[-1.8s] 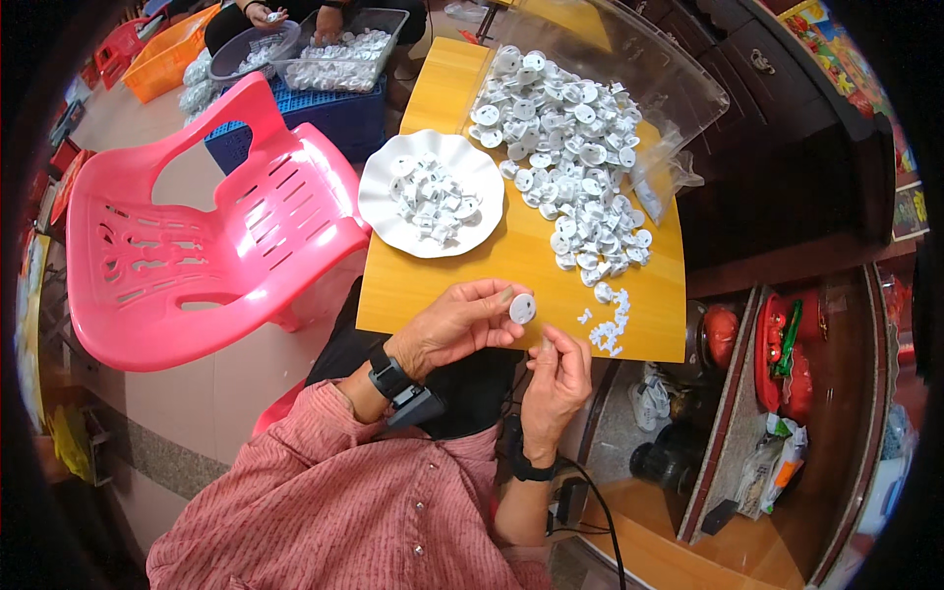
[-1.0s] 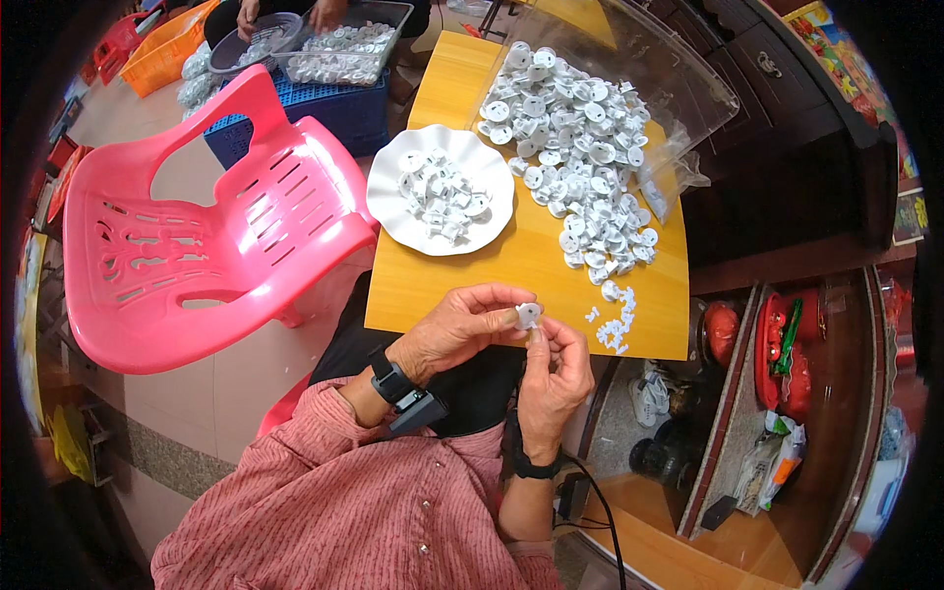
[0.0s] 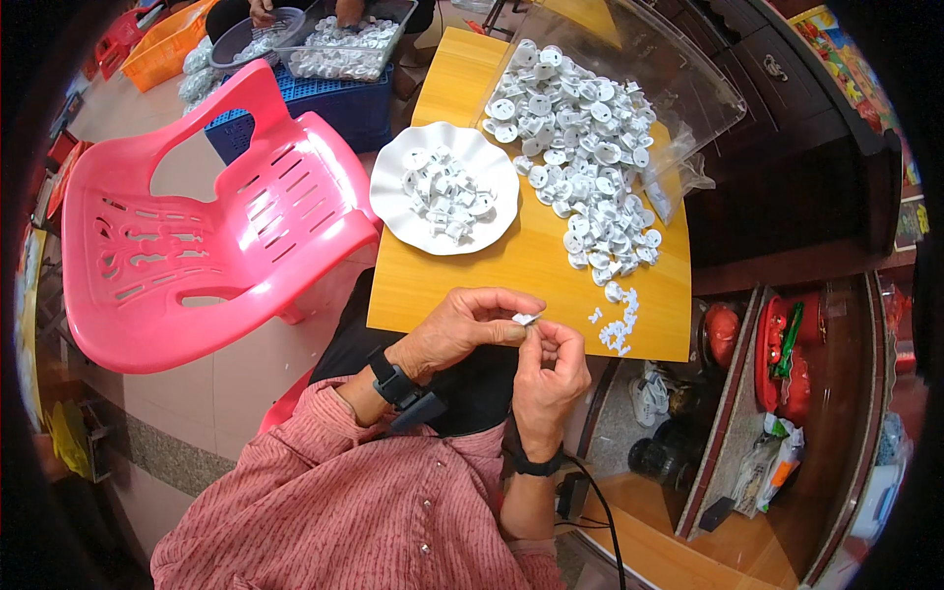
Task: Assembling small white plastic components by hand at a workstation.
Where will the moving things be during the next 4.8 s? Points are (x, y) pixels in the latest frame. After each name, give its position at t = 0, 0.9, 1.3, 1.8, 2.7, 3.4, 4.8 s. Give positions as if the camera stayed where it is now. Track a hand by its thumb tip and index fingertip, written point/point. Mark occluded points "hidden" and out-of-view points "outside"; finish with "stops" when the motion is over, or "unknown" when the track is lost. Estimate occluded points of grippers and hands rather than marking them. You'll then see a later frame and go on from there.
white plastic disc: (527, 319) (515, 296) (473, 196) hidden hidden hidden hidden
small white plastic pin: (594, 316) (594, 316) (575, 308) (570, 308) (567, 317) stops
left hand: (518, 328)/(535, 304) (510, 309)/(521, 288) (467, 199)/(475, 173) (543, 265)/(555, 245) (548, 270)/(540, 262) (527, 306)/(530, 302) (516, 314)/(532, 297)
right hand: (530, 329)/(544, 325) (551, 326)/(559, 323) (585, 322)/(587, 306) (577, 333)/(579, 317) (575, 337)/(579, 313) (566, 352)/(570, 349) (547, 324)/(547, 326)

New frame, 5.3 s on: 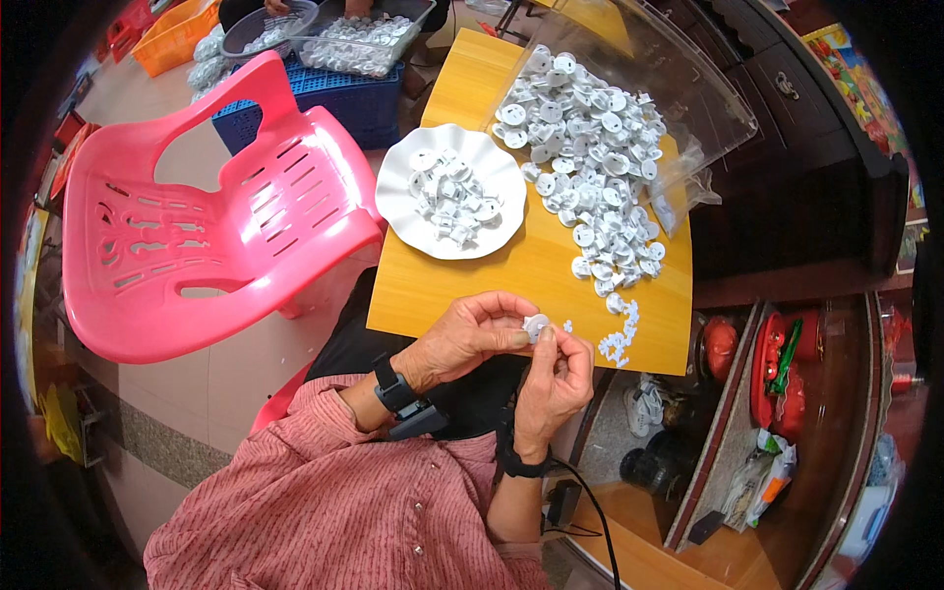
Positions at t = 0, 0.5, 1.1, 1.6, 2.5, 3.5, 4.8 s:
white plastic disc: (535, 327) (528, 325) (525, 328) (470, 221) hidden hidden hidden
white plastic disc: (581, 267) (581, 267) (581, 267) (581, 267) (581, 267) (584, 254) (552, 339)
small white plastic pin: (568, 326) (568, 326) (568, 326) (568, 326) (566, 336) hidden (560, 348)
left hand: (520, 332)/(534, 312) (517, 337)/(528, 316) (519, 337)/(530, 319) (474, 233)/(482, 205) (535, 332)/(551, 321) (570, 278)/(570, 270) (545, 320)/(556, 324)
right hand: (548, 332)/(548, 334) (540, 332)/(543, 335) (536, 332)/(541, 337) (574, 349)/(577, 343) (568, 356)/(573, 341) (568, 360)/(573, 353) (558, 350)/(570, 346)

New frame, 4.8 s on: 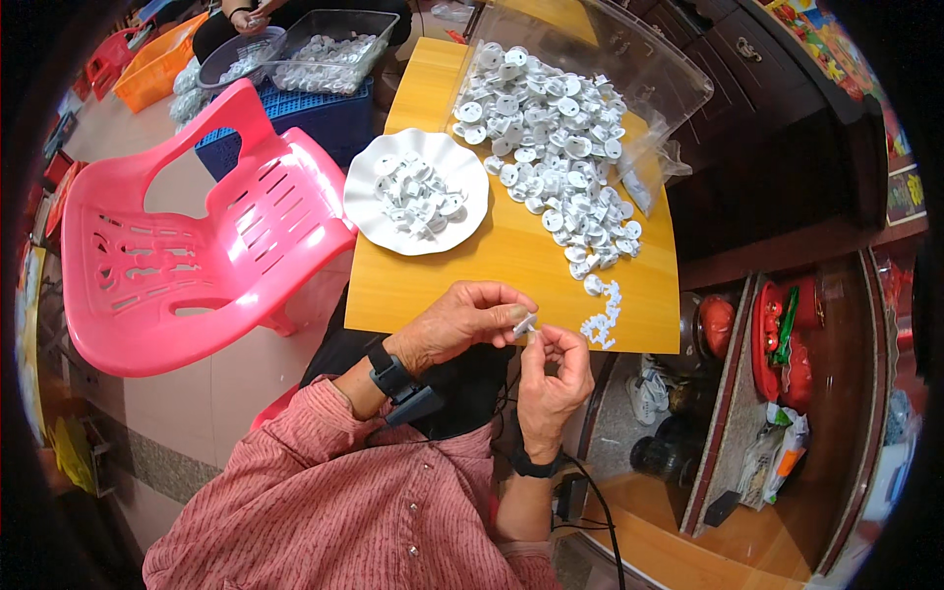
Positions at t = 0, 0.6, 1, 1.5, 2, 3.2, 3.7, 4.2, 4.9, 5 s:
white plastic disc: (525, 323) (517, 326) (518, 324) (489, 275) hidden hidden hidden hidden hidden hidden
small white plastic pin: hidden hidden hidden (521, 305) (523, 305) hidden (526, 342) (519, 332) (508, 314) (506, 311)
left hand: (518, 306)/(531, 309) (517, 312)/(527, 313) (512, 304)/(525, 310) (492, 268)/(501, 268) (429, 184)/(420, 168) (543, 271)/(543, 263) (504, 295)/(510, 284) (483, 293)/(497, 279) (481, 302)/(499, 281) (482, 304)/(499, 283)
right hand: (535, 335)/(546, 330) (526, 332)/(539, 332) (531, 330)/(543, 327) (528, 324)/(537, 324) (528, 320)/(531, 307) (526, 348)/(526, 343) (543, 342)/(547, 333) (529, 350)/(533, 339) (520, 317)/(526, 311) (514, 316)/(519, 309)

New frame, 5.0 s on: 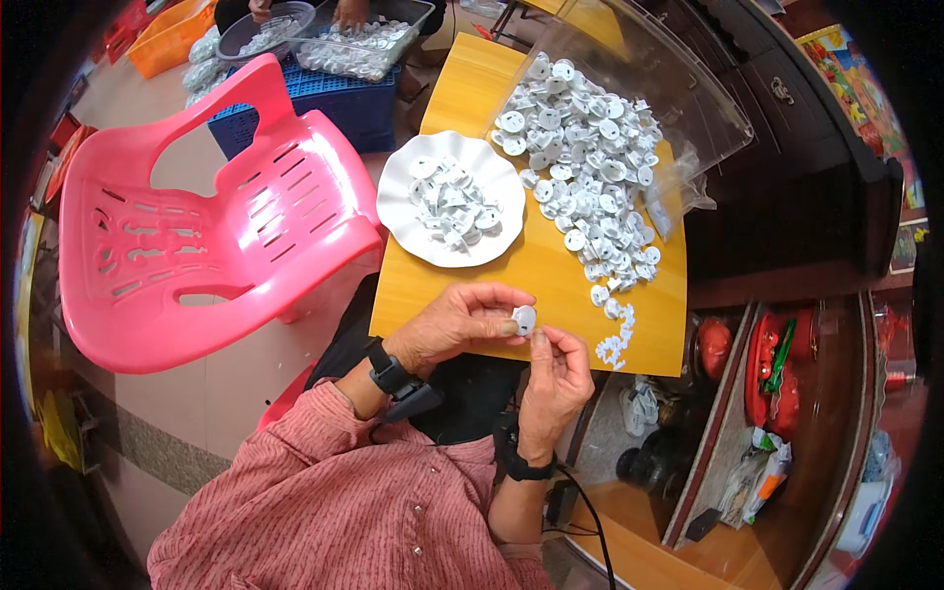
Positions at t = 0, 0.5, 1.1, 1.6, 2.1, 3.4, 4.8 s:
white plastic disc: hidden hidden hidden hidden hidden (559, 289) (534, 301)
left hand: (511, 322)/(527, 301) (512, 322)/(528, 300) (513, 325)/(529, 304) (515, 335)/(532, 311) (515, 341)/(532, 319) (489, 310)/(497, 278) (494, 308)/(504, 291)
right hand: (540, 336)/(545, 329) (541, 336)/(546, 336) (536, 325)/(538, 330) (533, 331)/(539, 332) (532, 331)/(539, 334) (566, 321)/(569, 291) (570, 361)/(578, 343)

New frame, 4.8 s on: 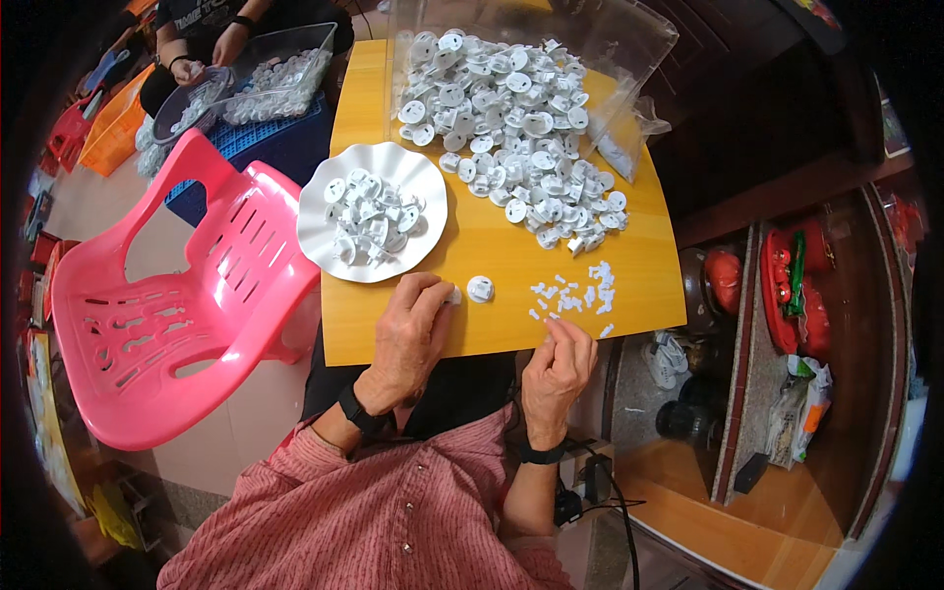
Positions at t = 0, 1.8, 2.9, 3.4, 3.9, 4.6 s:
white plastic disc: (451, 295) (461, 310) (480, 326) (481, 332) stops
left hand: (447, 306)/(449, 286) (452, 313)/(455, 287) (456, 324)/(482, 310) (463, 332)/(484, 313) (474, 345)/(488, 318) (471, 347)/(487, 325)
right hand: (549, 339)/(551, 318) (509, 341)/(512, 338) (497, 345)/(501, 344) (489, 347)/(500, 344) (487, 350)/(495, 346) (482, 351)/(495, 348)

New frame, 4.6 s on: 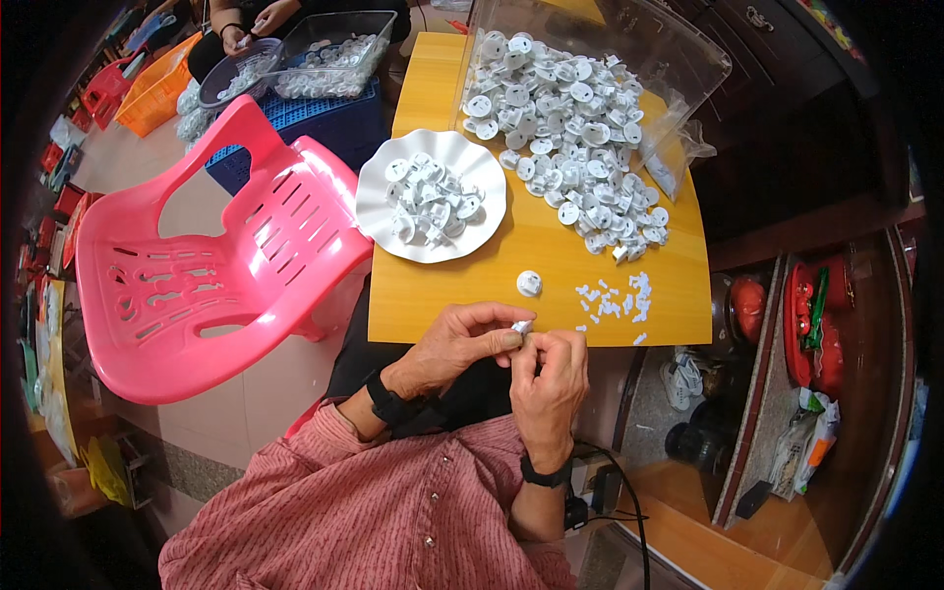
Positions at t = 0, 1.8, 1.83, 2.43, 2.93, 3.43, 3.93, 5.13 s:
white plastic disc: (529, 283) (529, 283) (529, 283) (529, 302) (524, 313) (525, 321) (527, 328) (496, 228)
small white plastic pin: (580, 327) (580, 327) (580, 327) (571, 343) (546, 331) (534, 327) hidden hidden
left hand: (515, 338)/(531, 319) (506, 253)/(516, 229) (515, 267)/(526, 244) (523, 303)/(536, 286) (505, 301)/(526, 294) (509, 306)/(529, 302) (514, 314)/(532, 312) (493, 234)/(493, 217)
right hand: (524, 343)/(538, 341) (586, 342)/(591, 336) (589, 343)/(595, 337) (578, 351)/(582, 337) (547, 342)/(550, 336) (539, 332)/(550, 319) (536, 331)/(550, 319) (577, 335)/(586, 330)

